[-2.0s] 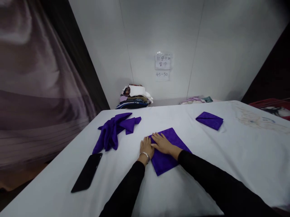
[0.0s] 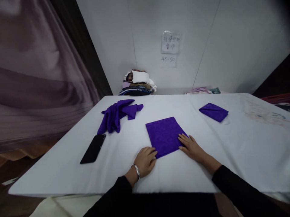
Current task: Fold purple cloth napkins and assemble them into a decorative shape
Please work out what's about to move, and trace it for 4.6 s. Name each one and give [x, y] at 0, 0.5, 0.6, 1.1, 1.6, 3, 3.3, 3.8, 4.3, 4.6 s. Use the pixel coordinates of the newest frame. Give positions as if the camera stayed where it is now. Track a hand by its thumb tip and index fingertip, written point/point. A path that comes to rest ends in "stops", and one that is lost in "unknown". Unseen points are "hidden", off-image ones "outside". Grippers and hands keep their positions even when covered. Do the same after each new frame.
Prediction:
purple cloth napkin: [165, 136] [165, 136] [165, 136] [165, 136] [165, 136] [163, 140] [162, 140] [157, 138] stops
left hand: [155, 160]/[159, 153] [156, 146]/[159, 143] [152, 138]/[154, 133] [153, 133]/[149, 127] [153, 131]/[148, 126] [154, 155]/[162, 153] [151, 156]/[157, 152] [145, 153]/[144, 152] [142, 150]/[141, 152] [140, 151]/[141, 152]

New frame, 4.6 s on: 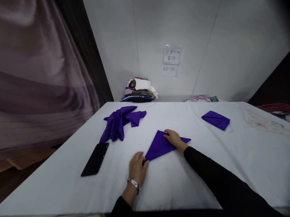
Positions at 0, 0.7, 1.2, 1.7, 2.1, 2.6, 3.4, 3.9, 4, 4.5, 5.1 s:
purple cloth napkin: [162, 144] [163, 144] [165, 143] [169, 143] stops
left hand: [147, 161]/[147, 162] [144, 159]/[145, 160] [167, 144]/[162, 137] unknown
right hand: [165, 136]/[164, 132] [164, 135]/[164, 131] [164, 134]/[164, 130] [172, 130]/[172, 126] [181, 125]/[180, 125] [158, 144]/[155, 137] [167, 142]/[164, 133] unknown

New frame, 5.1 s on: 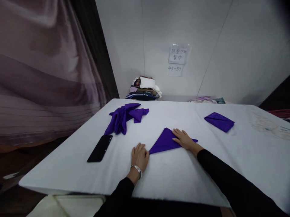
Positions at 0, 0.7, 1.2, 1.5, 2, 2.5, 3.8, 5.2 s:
left hand: [147, 152]/[148, 154] [155, 149]/[161, 140] unknown
right hand: [173, 139]/[171, 131] [171, 141]/[169, 133] [167, 142]/[165, 132] [162, 141]/[160, 132] [162, 144]/[160, 133] [182, 135]/[180, 127] [159, 145]/[158, 134] [186, 135]/[185, 129]

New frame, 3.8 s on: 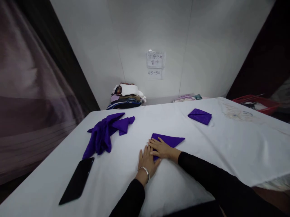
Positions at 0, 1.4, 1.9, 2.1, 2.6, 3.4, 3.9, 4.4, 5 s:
purple cloth napkin: [160, 146] [160, 146] [160, 146] [157, 145] [160, 149] [162, 159] [162, 151] stops
left hand: [160, 159]/[152, 146] [159, 158]/[151, 147] [156, 158]/[150, 147] [148, 162]/[150, 151] [153, 174]/[159, 171] [155, 162]/[156, 160] [152, 152]/[150, 146] [150, 151]/[149, 146] [149, 151]/[148, 146]
right hand: [150, 155]/[147, 144] [175, 138]/[173, 131] [157, 164]/[153, 149] unknown

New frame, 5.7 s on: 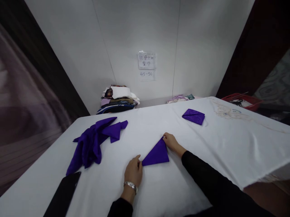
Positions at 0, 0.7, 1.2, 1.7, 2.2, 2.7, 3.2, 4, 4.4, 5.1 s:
left hand: [139, 162]/[141, 157] [164, 161]/[159, 148] [164, 162]/[160, 147] [165, 161]/[159, 148] [153, 173]/[144, 159] [161, 167]/[151, 153] [163, 168]/[153, 154] [149, 170]/[138, 159] [160, 162]/[152, 150] [160, 163]/[153, 150]
right hand: [164, 138]/[162, 137] [165, 138]/[163, 137] [149, 154]/[147, 143] [153, 145]/[152, 137] [153, 146]/[152, 138] [153, 146]/[153, 139] [154, 146]/[152, 140] [152, 147]/[152, 139] [151, 145]/[151, 138] [156, 136]/[157, 129]

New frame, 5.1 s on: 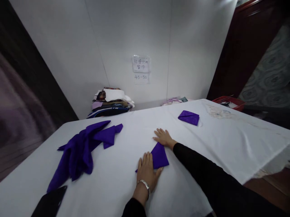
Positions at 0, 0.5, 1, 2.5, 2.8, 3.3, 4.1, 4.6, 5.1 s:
purple cloth napkin: [157, 158] [157, 158] [157, 157] [150, 154] [147, 155] stops
left hand: [160, 167]/[151, 154] [161, 167]/[151, 154] [159, 168]/[150, 154] [153, 164]/[149, 153] [151, 165]/[150, 152] [152, 164]/[148, 152] [139, 178]/[131, 165] [132, 177]/[134, 173] [134, 171]/[136, 163]
right hand: [153, 138]/[154, 132] [164, 133]/[161, 129] [166, 146]/[158, 140] [167, 150]/[164, 149] [140, 161]/[139, 148] [150, 160]/[149, 146] [157, 161]/[155, 146] unknown

